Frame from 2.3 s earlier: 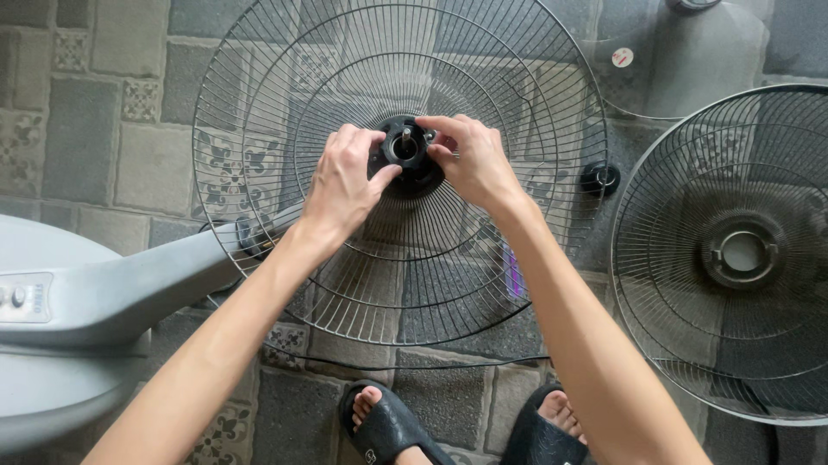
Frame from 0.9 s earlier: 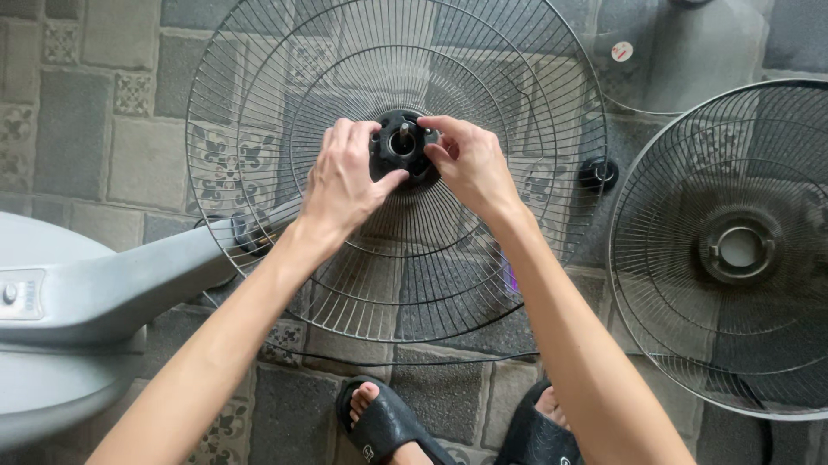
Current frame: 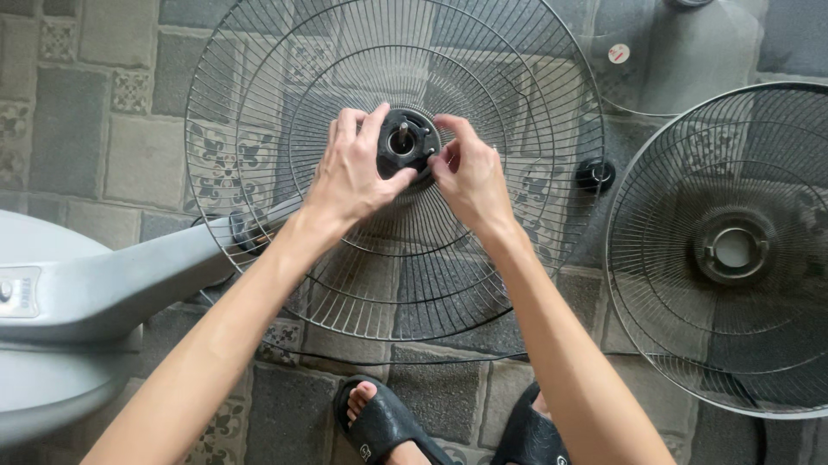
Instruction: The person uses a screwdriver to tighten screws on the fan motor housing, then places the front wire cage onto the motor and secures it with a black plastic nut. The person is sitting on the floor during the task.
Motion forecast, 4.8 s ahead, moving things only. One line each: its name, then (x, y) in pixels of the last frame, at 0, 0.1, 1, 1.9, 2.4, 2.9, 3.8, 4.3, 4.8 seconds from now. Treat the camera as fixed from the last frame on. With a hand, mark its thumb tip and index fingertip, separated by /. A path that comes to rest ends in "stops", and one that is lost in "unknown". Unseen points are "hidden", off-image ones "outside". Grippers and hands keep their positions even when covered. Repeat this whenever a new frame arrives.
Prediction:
left hand: (409, 176)/(379, 104) (412, 180)/(381, 106) (405, 182)/(380, 109) (400, 170)/(374, 97) (418, 180)/(378, 101) (418, 178)/(375, 100) (369, 161)/(370, 108) (382, 197)/(360, 131) (384, 197)/(361, 134)
right hand: (432, 160)/(436, 128) (437, 158)/(435, 121) (437, 154)/(428, 147) (441, 164)/(431, 141) (445, 158)/(432, 140) (446, 157)/(402, 98) (398, 177)/(427, 115) (383, 163)/(428, 119) (398, 172)/(428, 109)

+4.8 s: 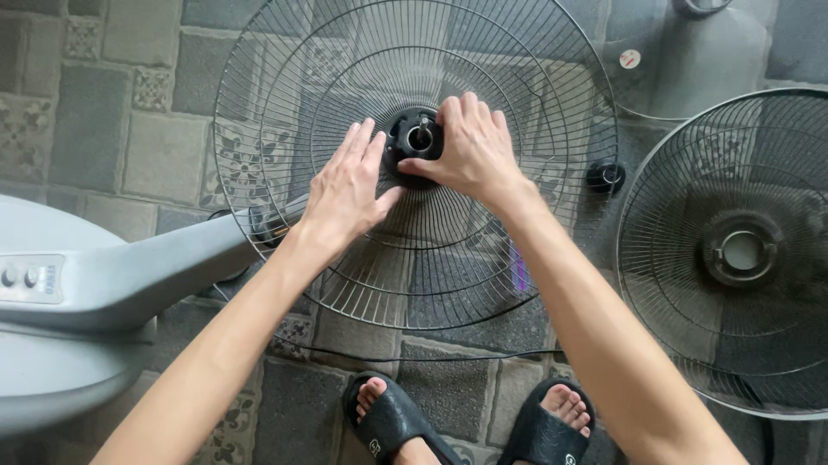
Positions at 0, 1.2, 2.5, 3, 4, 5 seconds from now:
left hand: (397, 194)/(377, 133) (401, 192)/(379, 134) (426, 223)/(377, 127) unknown

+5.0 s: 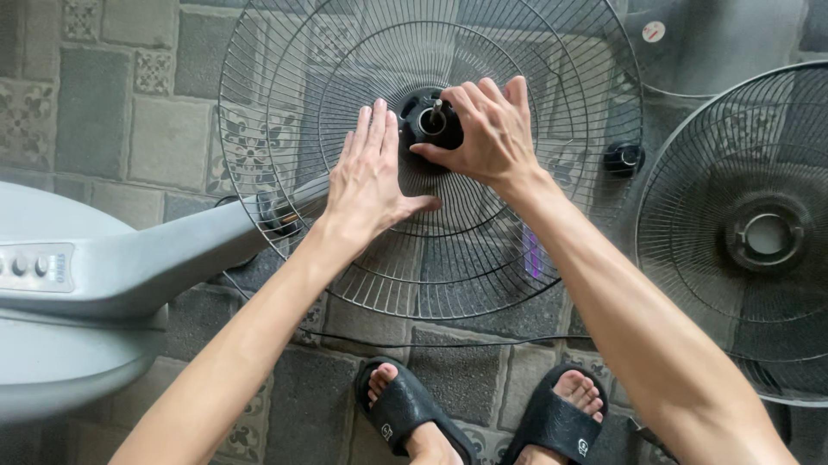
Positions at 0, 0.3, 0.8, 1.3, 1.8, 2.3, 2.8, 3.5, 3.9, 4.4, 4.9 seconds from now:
black plastic ring nut: (432, 121) (433, 120) (431, 119) (442, 117) (439, 118) (439, 125) (461, 99) stops
translucent three-blade fan propeller: (718, 13) (718, 13) (718, 13) (718, 13) (718, 13) (718, 13) (718, 13) (718, 13) (718, 13) outside hidden
left hand: (434, 208)/(384, 109) (434, 206)/(386, 109) (447, 155)/(403, 95) (453, 134)/(419, 96) (452, 136)/(416, 98) (452, 150)/(410, 94) (417, 222)/(397, 166) (447, 219)/(440, 170) (444, 214)/(437, 185) (431, 251)/(426, 223) (420, 234)/(422, 208)
right hand: (415, 152)/(449, 99) (413, 155)/(448, 100) (459, 152)/(466, 95) (475, 129)/(467, 90) (472, 129)/(463, 91) (482, 123)/(467, 79) (650, 191)/(642, 170) (726, 48)/(750, 32) (746, 40)/(755, 41) (736, 34)/(730, 34) outside

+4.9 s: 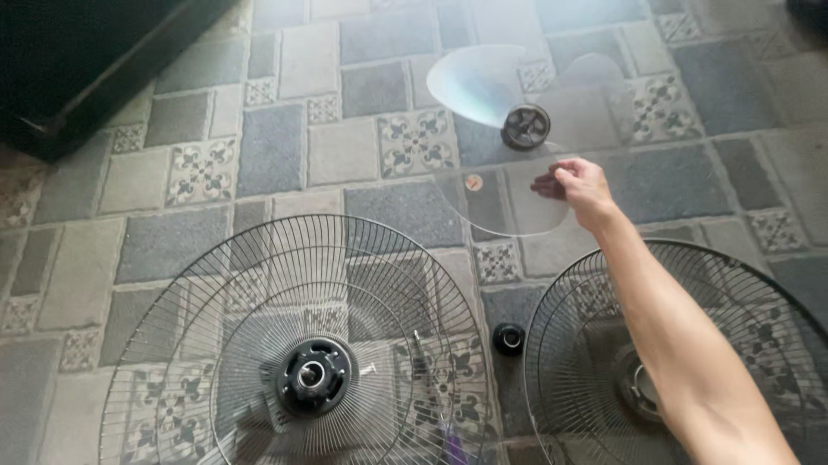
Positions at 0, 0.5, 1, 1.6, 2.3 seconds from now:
translucent three-blade fan propeller: (527, 127) (477, 163) outside (267, 459) (283, 454)
left hand: (339, 452)/(341, 422) (311, 426)/(312, 391) (245, 398)/(306, 335) (301, 383)/(327, 335) (296, 360)/(333, 344)
right hand: (557, 169)/(551, 166) (595, 167)/(573, 160) (470, 308)/(450, 294) (466, 394)/(444, 382) (464, 408)/(436, 392)

